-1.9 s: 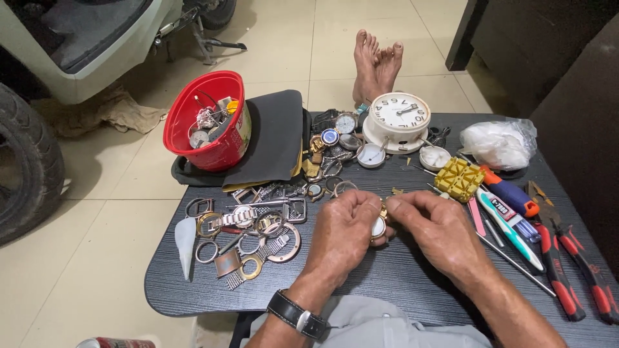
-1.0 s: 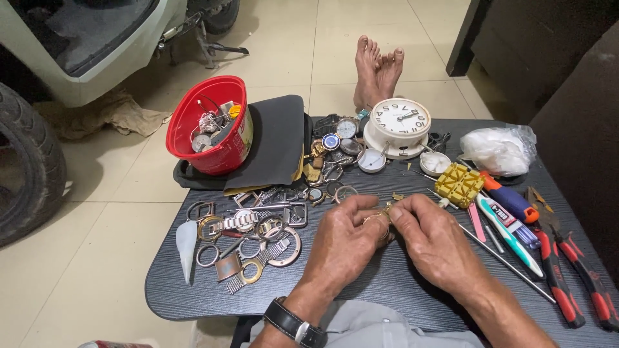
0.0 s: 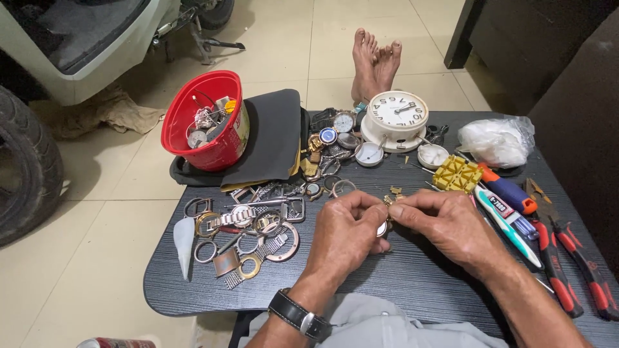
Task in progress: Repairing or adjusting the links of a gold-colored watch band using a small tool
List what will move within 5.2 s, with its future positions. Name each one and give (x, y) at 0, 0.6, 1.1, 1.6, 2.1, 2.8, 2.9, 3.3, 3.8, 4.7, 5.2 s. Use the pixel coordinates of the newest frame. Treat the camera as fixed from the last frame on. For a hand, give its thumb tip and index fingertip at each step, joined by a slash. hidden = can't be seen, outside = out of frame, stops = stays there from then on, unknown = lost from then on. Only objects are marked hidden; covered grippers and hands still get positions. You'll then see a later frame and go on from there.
gold wristwatch with metal link band: (383, 225) (383, 225) (380, 220) (379, 216) (379, 217) (381, 218) (379, 216) (382, 217) (382, 217) (366, 210) (370, 208)
left hand: (378, 214)/(386, 212) (379, 214)/(386, 215) (374, 209)/(382, 210) (378, 203)/(383, 204) (379, 204)/(383, 205) (382, 205)/(385, 207) (378, 204)/(384, 205) (381, 206)/(386, 206) (381, 204)/(386, 206) (367, 188)/(375, 192) (372, 187)/(384, 194)
right hand: (397, 216)/(391, 213) (401, 209)/(391, 221) (406, 217)/(391, 210) (400, 214)/(401, 194) (399, 211)/(407, 199) (398, 213)/(406, 202) (399, 213)/(408, 202) (400, 214)/(409, 203) (398, 212)/(410, 213) (399, 202)/(396, 193) (402, 198)/(400, 183)

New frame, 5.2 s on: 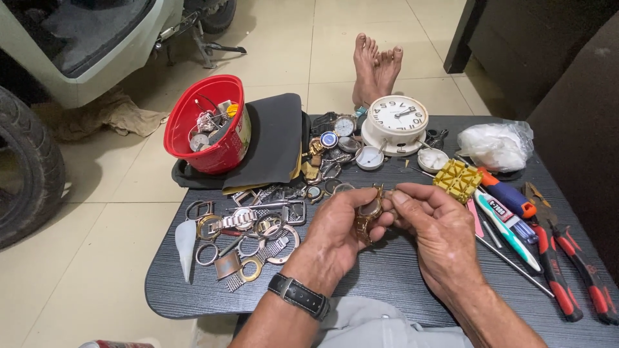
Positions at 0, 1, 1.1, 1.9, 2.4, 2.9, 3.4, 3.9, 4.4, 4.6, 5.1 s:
gold wristwatch with metal link band: (368, 212) (373, 212) (374, 212) (376, 214) stops
left hand: (371, 191)/(382, 197) (375, 195)/(386, 199) (376, 196)/(384, 198) (379, 195)/(386, 198) (379, 195)/(386, 198) (378, 197)/(386, 198) (380, 196)/(387, 199) (382, 202)/(388, 205) stops
right hand: (400, 201)/(398, 187) (399, 202)/(406, 191) (400, 203)/(408, 191) (401, 206)/(410, 195) (400, 207)/(409, 196) (402, 207)/(411, 195) (400, 208)/(409, 196) (395, 209)/(404, 203) (399, 209)/(394, 214) stops

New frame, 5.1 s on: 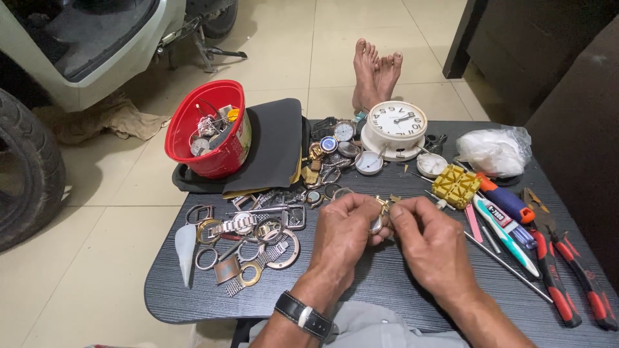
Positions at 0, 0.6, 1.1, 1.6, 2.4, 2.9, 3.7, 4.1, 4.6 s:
gold wristwatch with metal link band: (377, 223) (380, 226) (381, 230) (378, 228) (374, 218) (377, 214) stops
small hammer with thin metal handle: (496, 258) (496, 258) (496, 258) (496, 258) (453, 260) (426, 261) (417, 263) (421, 261) (418, 258)
left hand: (379, 207)/(384, 209) (382, 215)/(385, 217) (379, 220)/(387, 221) (379, 215)/(384, 216) (372, 204)/(377, 205) (372, 198)/(377, 198) (373, 196)/(378, 196) (368, 194)/(373, 193) (370, 194)/(373, 194)
right hand: (395, 214)/(391, 217) (401, 210)/(390, 209) (395, 211)/(387, 217) (398, 221)/(393, 227) (436, 220)/(446, 233) (422, 209)/(412, 212) (413, 210)/(404, 208) (419, 208)/(411, 206) (418, 206)/(413, 206)

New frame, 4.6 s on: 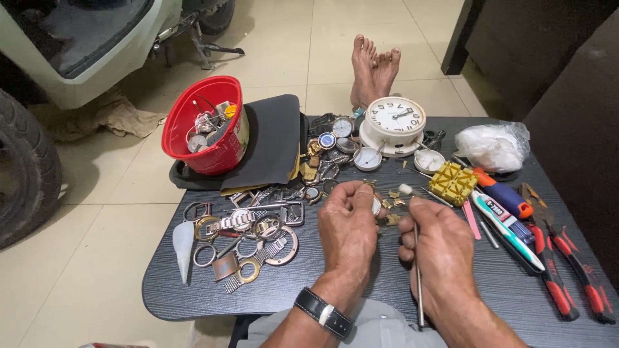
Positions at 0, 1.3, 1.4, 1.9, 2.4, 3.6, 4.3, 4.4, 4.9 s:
gold wristwatch with metal link band: (375, 206) (380, 217) (379, 219) (376, 219) (379, 223) stops
left hand: (369, 191)/(372, 190) (378, 201)/(385, 207) (377, 204)/(384, 207) (371, 204)/(379, 207) (375, 207)/(382, 211) (374, 211)/(379, 213) (371, 209)/(378, 213) (370, 210)/(377, 212) (371, 213)/(379, 218)
right hand: (417, 203)/(412, 203) (391, 204)/(384, 208) (388, 207)/(382, 209) (389, 206)/(384, 206) (388, 200)/(384, 210) (392, 212)/(393, 223) (390, 213)/(385, 218) (393, 211)/(386, 220) (392, 217)/(386, 221)

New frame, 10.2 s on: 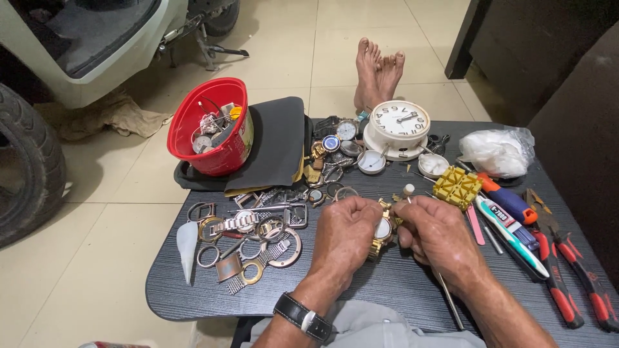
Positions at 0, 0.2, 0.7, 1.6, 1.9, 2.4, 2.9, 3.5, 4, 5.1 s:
left hand: (381, 210)/(383, 216) (382, 213)/(385, 217) (382, 215)/(387, 219) (378, 213)/(383, 221) (381, 215)/(385, 223) (383, 226)/(379, 212) (389, 224)/(388, 225) (387, 224)/(387, 226) (382, 214)/(386, 215) (380, 212)/(385, 214)
right hand: (402, 208)/(394, 222) (399, 206)/(396, 221) (399, 209)/(397, 219) (406, 207)/(399, 212) (398, 209)/(395, 207) (398, 211)/(393, 207) (398, 216)/(394, 212) (397, 221)/(393, 213) (402, 218)/(396, 225) (398, 216)/(392, 222)

